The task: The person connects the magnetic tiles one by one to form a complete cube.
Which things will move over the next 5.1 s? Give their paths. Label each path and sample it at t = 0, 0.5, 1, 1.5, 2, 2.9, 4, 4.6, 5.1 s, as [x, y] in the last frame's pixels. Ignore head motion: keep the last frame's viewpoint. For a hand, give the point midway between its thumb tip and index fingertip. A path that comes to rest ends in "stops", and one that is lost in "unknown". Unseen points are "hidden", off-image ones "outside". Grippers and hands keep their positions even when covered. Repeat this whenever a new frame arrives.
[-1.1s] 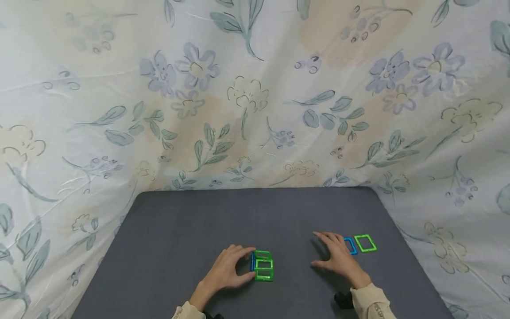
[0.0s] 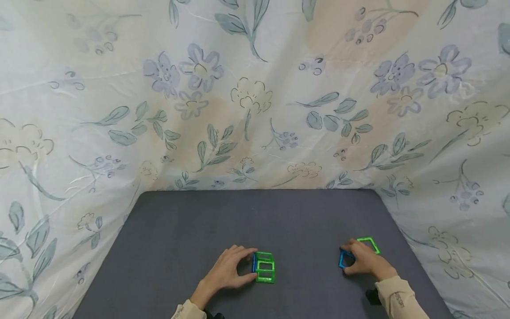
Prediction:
blue square magnetic tile: [343, 259] [305, 259] [282, 264] [279, 264] [275, 267] stops
right hand: [343, 260] [305, 257] [282, 263] [279, 265] [274, 270] [271, 267] stops

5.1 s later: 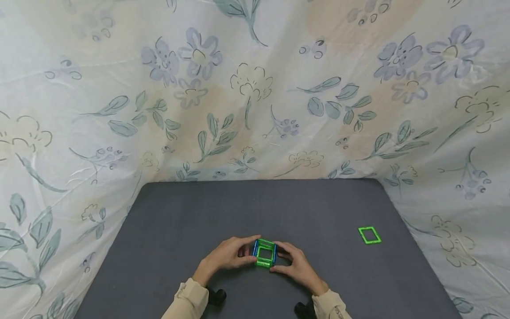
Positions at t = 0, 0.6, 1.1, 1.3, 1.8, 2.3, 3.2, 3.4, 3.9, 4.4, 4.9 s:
green square magnetic tile: [370, 235] [370, 235] [370, 235] [370, 235] [369, 235] [369, 234] [342, 230] [320, 226] [281, 229] [262, 238] [259, 242]
right hand: [272, 257] [313, 234] [359, 230] [366, 231] [372, 236] [371, 238] [342, 233] [321, 228] [281, 230] [262, 239] [258, 245]

